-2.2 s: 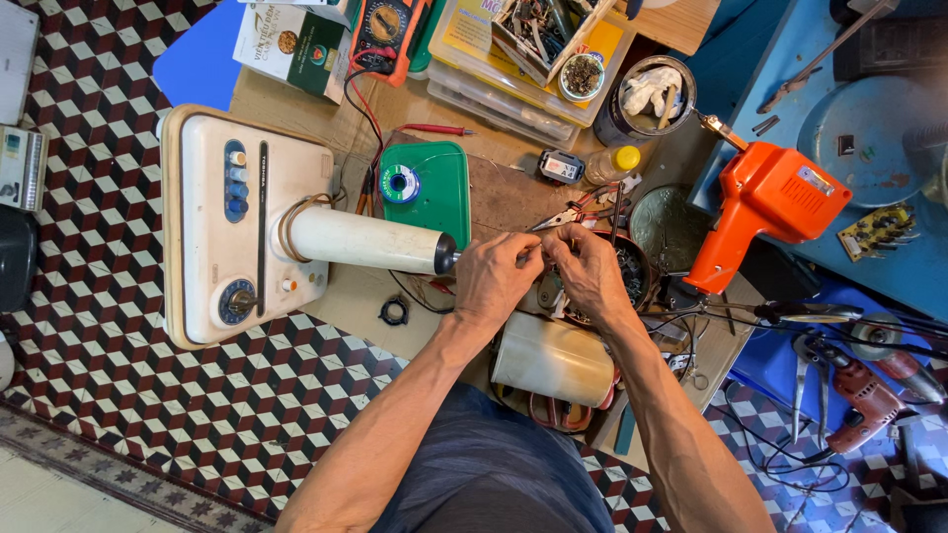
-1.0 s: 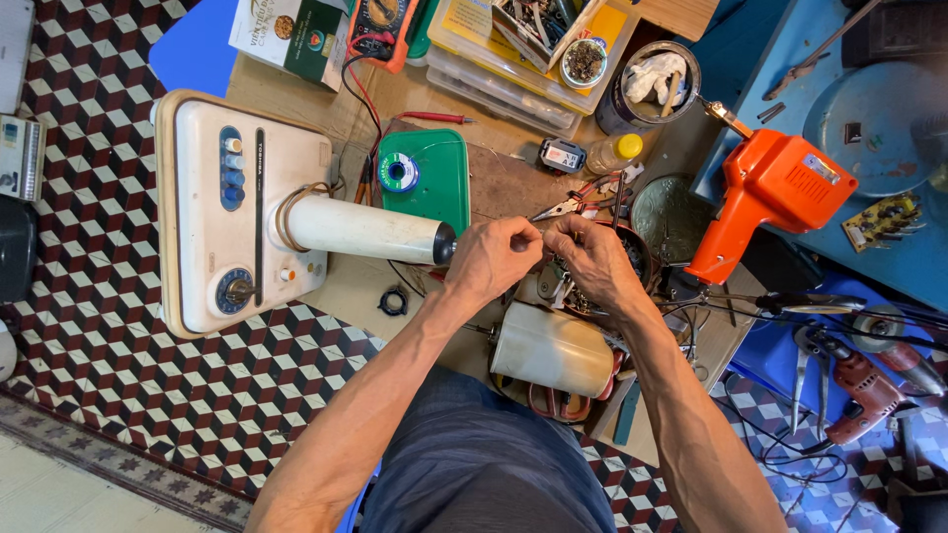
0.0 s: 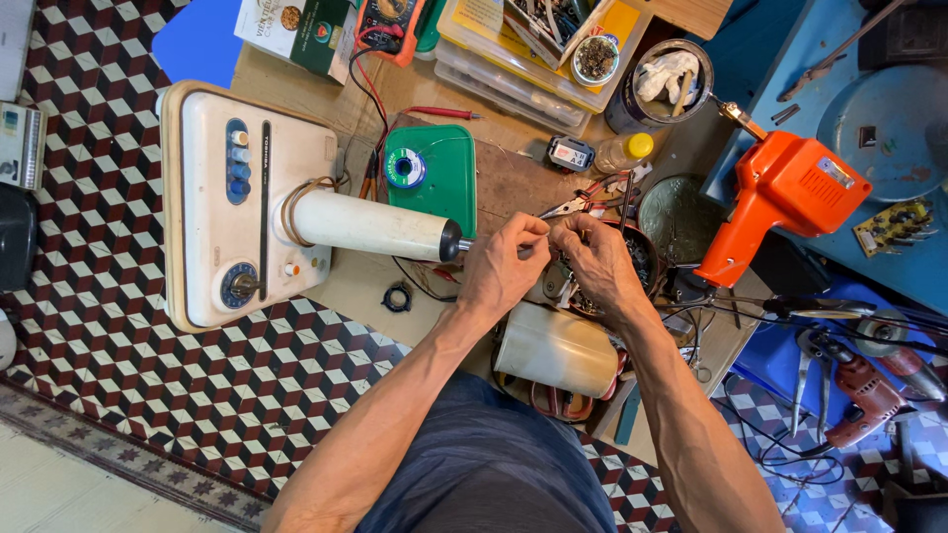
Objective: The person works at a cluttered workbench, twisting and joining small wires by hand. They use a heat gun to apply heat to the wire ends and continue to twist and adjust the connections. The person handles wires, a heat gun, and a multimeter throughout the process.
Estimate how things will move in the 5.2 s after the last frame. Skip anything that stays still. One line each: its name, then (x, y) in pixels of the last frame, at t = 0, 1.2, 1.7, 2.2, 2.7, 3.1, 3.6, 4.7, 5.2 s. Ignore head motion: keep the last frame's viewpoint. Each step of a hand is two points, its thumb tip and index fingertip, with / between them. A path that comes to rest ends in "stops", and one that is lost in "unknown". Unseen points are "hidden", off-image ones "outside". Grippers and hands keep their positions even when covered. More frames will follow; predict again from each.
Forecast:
right hand: (558, 230)/(557, 242) (561, 241)/(563, 246) (563, 246)/(561, 244) (561, 251)/(560, 239) (569, 227)/(559, 234) (560, 236)/(559, 241) (557, 248)/(556, 233) (560, 252)/(567, 239) (568, 238)/(564, 239)

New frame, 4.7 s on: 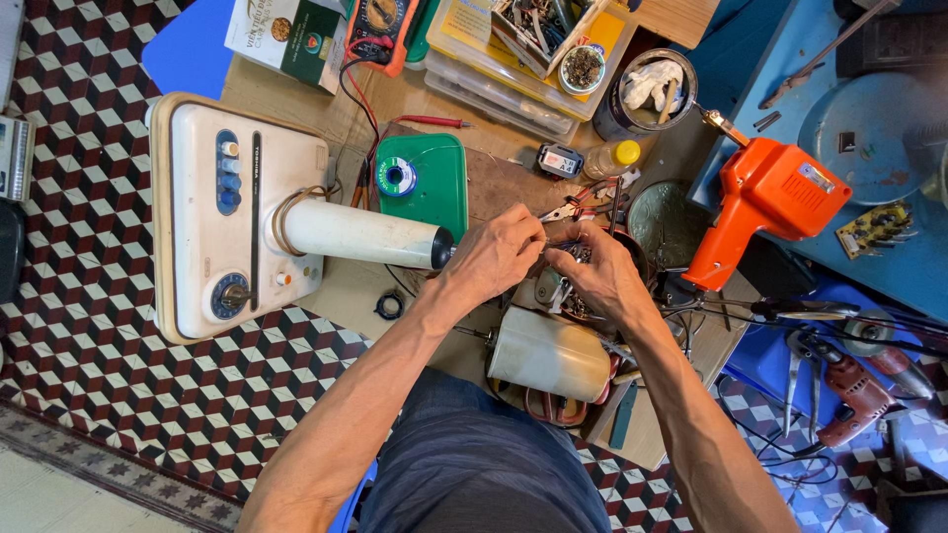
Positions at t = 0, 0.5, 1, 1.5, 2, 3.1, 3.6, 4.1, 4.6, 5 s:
right hand: (552, 256)/(558, 243) (559, 242)/(555, 244) (552, 242)/(554, 238) (550, 256)/(553, 244) (564, 238)/(560, 234) stops

